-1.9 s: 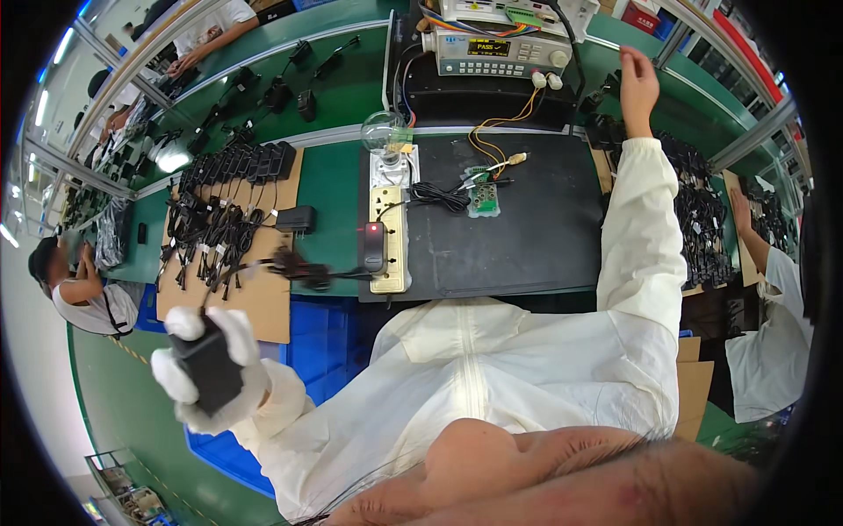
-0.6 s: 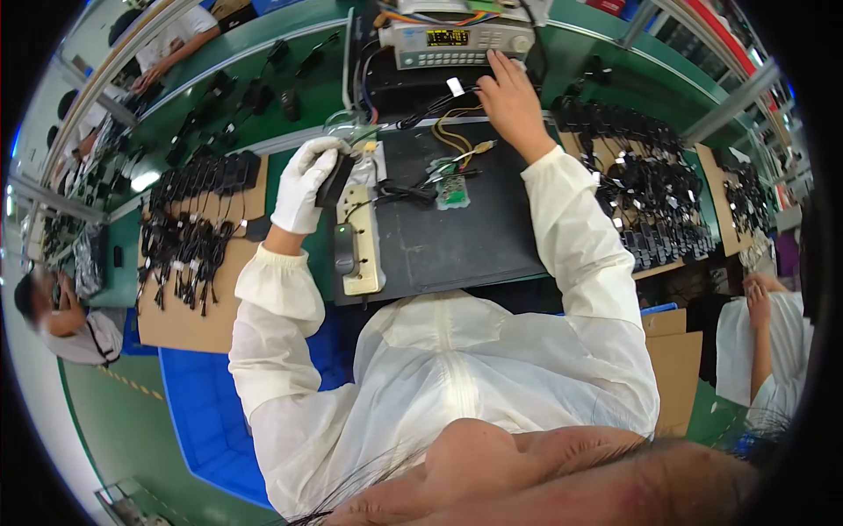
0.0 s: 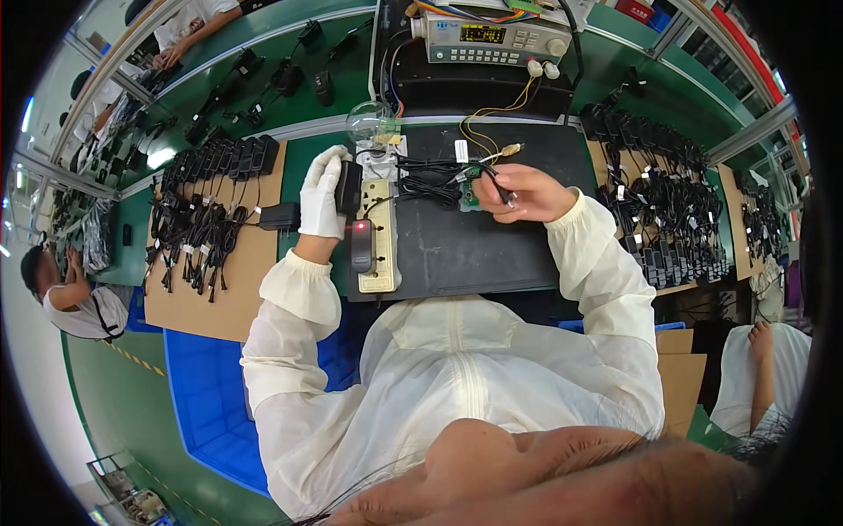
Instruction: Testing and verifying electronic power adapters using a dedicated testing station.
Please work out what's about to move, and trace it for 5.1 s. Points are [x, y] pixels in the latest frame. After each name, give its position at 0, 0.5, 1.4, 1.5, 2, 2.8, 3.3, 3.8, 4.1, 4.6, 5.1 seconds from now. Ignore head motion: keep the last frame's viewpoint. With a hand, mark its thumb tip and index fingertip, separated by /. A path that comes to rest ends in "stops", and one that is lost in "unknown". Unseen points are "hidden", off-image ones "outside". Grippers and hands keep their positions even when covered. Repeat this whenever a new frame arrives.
black power adapter: [349, 188] [367, 186] stops
black power adapter: [362, 246] [362, 246] [362, 246] [362, 245] [337, 265] [303, 280] [679, 99] [590, 84] hidden hidden hidden
black power adapter: hidden hidden hidden hidden hidden hidden [360, 61] [352, 69] [291, 32] [238, 173] [331, 290]
left hand: [336, 159]/[346, 150] [362, 158]/[368, 160] [345, 229]/[342, 205] [365, 248]/[353, 216] [357, 278]/[329, 225] [316, 341]/[262, 237] [314, 106]/[315, 89] [356, 81]/[342, 75] [284, 50]/[297, 61] [285, 219]/[270, 85] [350, 315]/[355, 262]
right hand: [500, 175]/[502, 195] [503, 153]/[496, 150] [487, 171]/[489, 158] [487, 172]/[489, 159] [486, 165]/[486, 153] [505, 203]/[483, 180] [684, 102]/[665, 74] [584, 88]/[589, 78] [617, 62]/[620, 53] [414, 324]/[357, 257] [498, 239]/[494, 259]

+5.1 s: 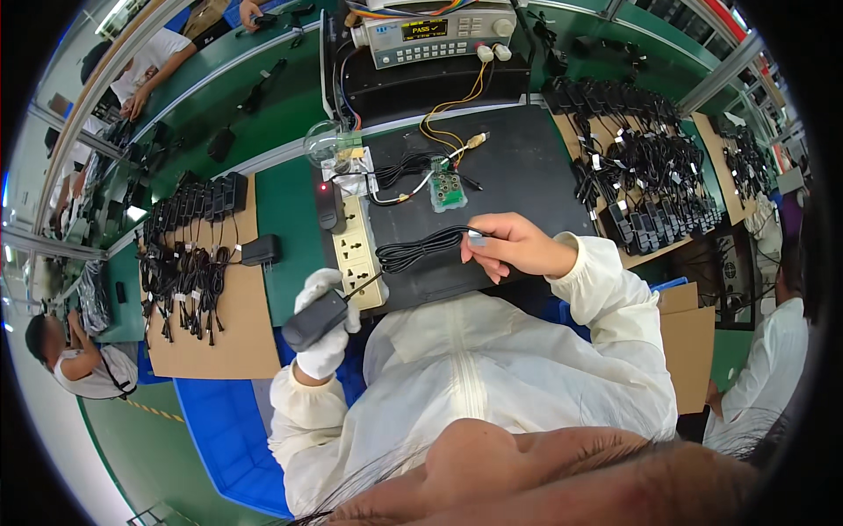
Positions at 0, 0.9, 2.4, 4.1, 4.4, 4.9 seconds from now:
black power adapter: [329, 206] [329, 206] [329, 206] [204, 306] [308, 365] [620, 133]
black power adapter: [316, 320] [385, 327] [347, 263] [342, 272] stops
left hand: [340, 340]/[337, 286] [388, 338]/[373, 273] [320, 250]/[321, 230] [217, 343]/[167, 287] [304, 368]/[274, 298] [301, 136]/[296, 112]
right hand: [475, 237]/[475, 257] [457, 287]/[447, 294] [442, 266]/[430, 264] [459, 168]/[451, 158] [456, 239]/[440, 218] [633, 143]/[576, 81]

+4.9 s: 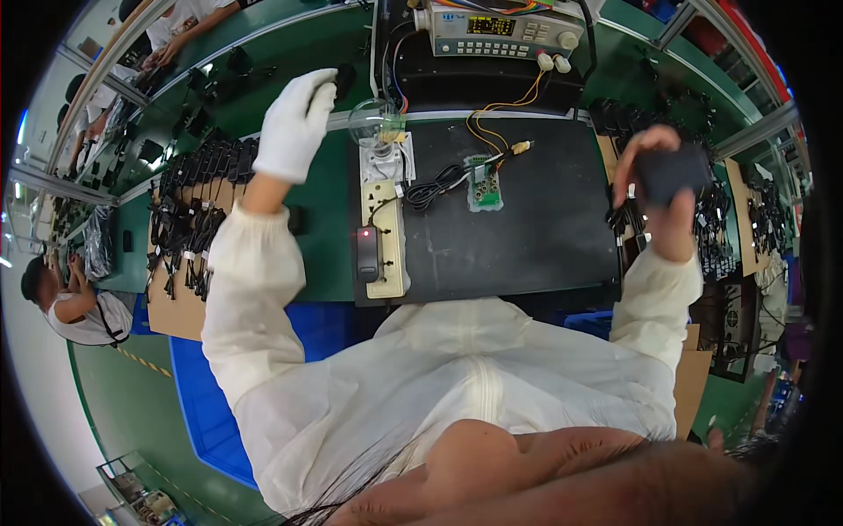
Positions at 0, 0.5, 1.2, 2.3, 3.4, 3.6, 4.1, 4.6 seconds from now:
black power adapter: [672, 175] [599, 78] hidden hidden hidden hidden hidden hidden
black power adapter: [369, 254] [369, 254] [369, 254] [369, 254] [238, 301] [267, 309] [664, 81] [594, 71]
black power adapter: [342, 80] [325, 70] [320, 271] [374, 185] [367, 183] stops
black power adapter: [295, 220] [295, 220] [295, 220] [295, 220] [295, 220] [295, 220] [295, 220] [264, 220]
left hand: [352, 106]/[352, 80] [342, 74]/[335, 64] [215, 194]/[345, 127] [366, 171]/[370, 161] [244, 338]/[206, 255] [300, 368]/[234, 256] [319, 229]/[304, 191] [288, 233]/[263, 192]
right hand: [685, 190]/[639, 113] [599, 77]/[618, 77] [553, 228]/[478, 130] [505, 175]/[504, 164] [498, 173]/[499, 157] [493, 201]/[491, 165] [676, 95]/[639, 73] [590, 69]/[602, 70]

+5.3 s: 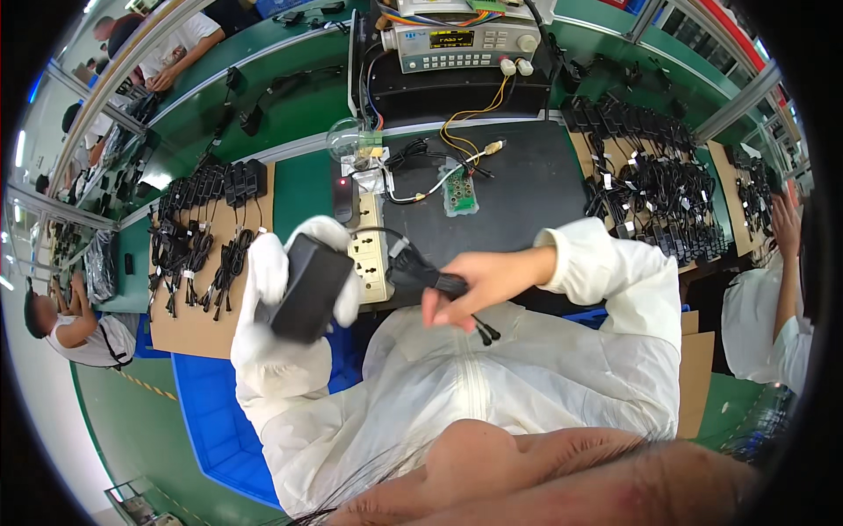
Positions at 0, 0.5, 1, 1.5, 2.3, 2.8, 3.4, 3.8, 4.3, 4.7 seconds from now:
black power adapter: [345, 200] [345, 200] [345, 200] [345, 200] [242, 223] [237, 258] [518, 185] [585, 56] [576, 56] hidden
black power adapter: [311, 289] [349, 264] [354, 252] [354, 261] stops
black power adapter: [250, 120] [250, 120] [250, 120] [250, 120] [250, 120] [250, 120] [250, 120] [309, 86] [242, 116] [287, 195]
left hand: [268, 330]/[289, 275] [350, 254]/[347, 243] [364, 246]/[365, 233] [362, 212]/[341, 181] [263, 254]/[232, 168] [249, 286]/[194, 211] [406, 183]/[415, 144] [328, 95]/[327, 81] [240, 87]/[257, 81] [199, 164]/[287, 129]
right hand: [450, 319]/[425, 311] [482, 269]/[484, 275] [493, 207]/[489, 194] [474, 169]/[472, 156] [474, 174]/[467, 157] [470, 180]/[460, 164] [533, 193]/[504, 158] [581, 45]/[589, 45] [568, 63]/[572, 55] [439, 221]/[401, 166]

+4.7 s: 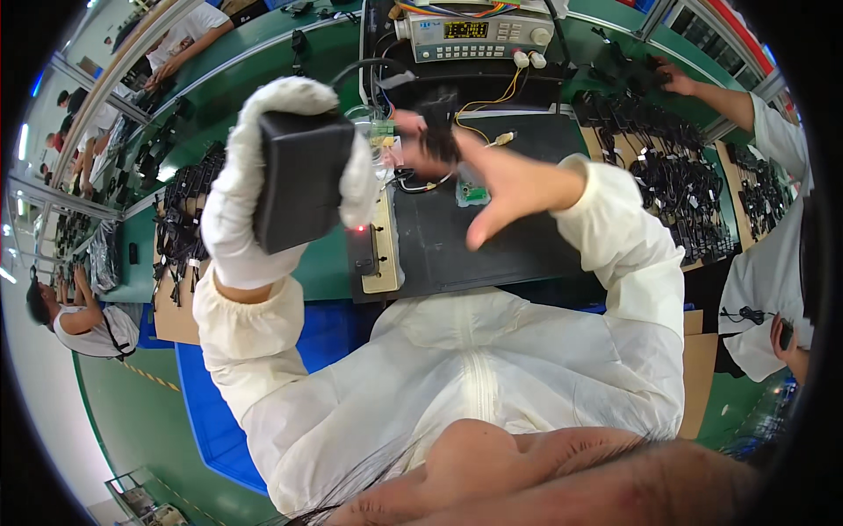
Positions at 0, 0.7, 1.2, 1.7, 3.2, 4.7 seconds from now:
black power adapter: [364, 250] [364, 250] [364, 250] [361, 253] [620, 46] hidden
black power adapter: [303, 178] [360, 192] [355, 191] stops
left hand: [216, 139]/[310, 107] [349, 168]/[359, 163] [358, 218]/[346, 188] [386, 268]/[359, 225] [368, 222]/[357, 192] [278, 171]/[264, 152]
right hand: [455, 209]/[418, 153] [476, 225]/[471, 223] [486, 166]/[482, 156] [487, 168]/[485, 155] [635, 42]/[613, 38] [510, 185]/[502, 179]

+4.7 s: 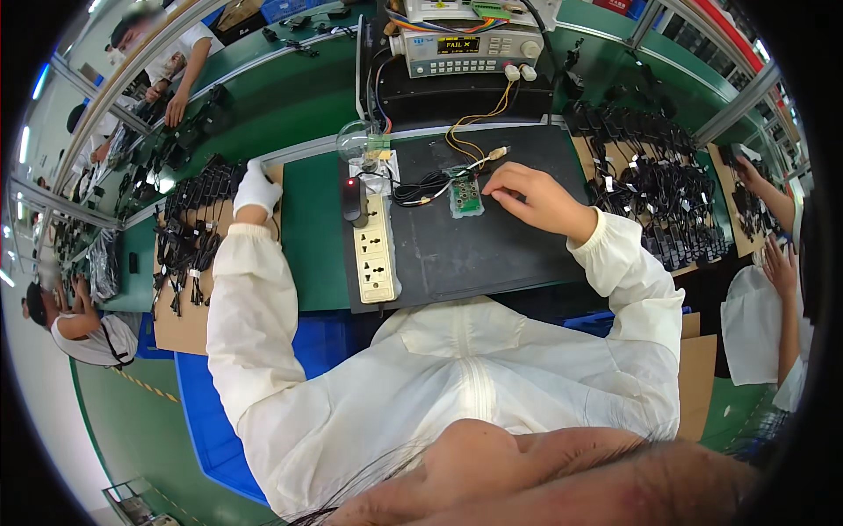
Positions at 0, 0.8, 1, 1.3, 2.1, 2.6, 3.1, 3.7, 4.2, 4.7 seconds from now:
black power adapter: [353, 199] [353, 199] [353, 199] [353, 199] [353, 199] [353, 199] [353, 200] [260, 203] [231, 304] [504, 243]
black power adapter: [265, 178] [197, 306] [216, 285] [339, 322] [349, 272] [366, 260] [361, 261] [358, 262] [359, 260] hidden
left hand: [277, 184]/[263, 166] [185, 306]/[164, 269] [200, 313]/[178, 253] [318, 330]/[327, 292] [332, 253]/[338, 244] [356, 237]/[358, 233] [355, 215]/[339, 194] [265, 219]/[247, 171] [250, 363]/[190, 277] [439, 279]/[431, 203]
right hand: [502, 196]/[494, 190] [482, 122]/[483, 90] [432, 282]/[384, 235] [485, 332]/[472, 325] [488, 250]/[492, 256] [496, 241]/[495, 233] [477, 180]/[475, 170] [475, 178]/[473, 167] [475, 177]/[473, 164] [540, 223]/[492, 203]

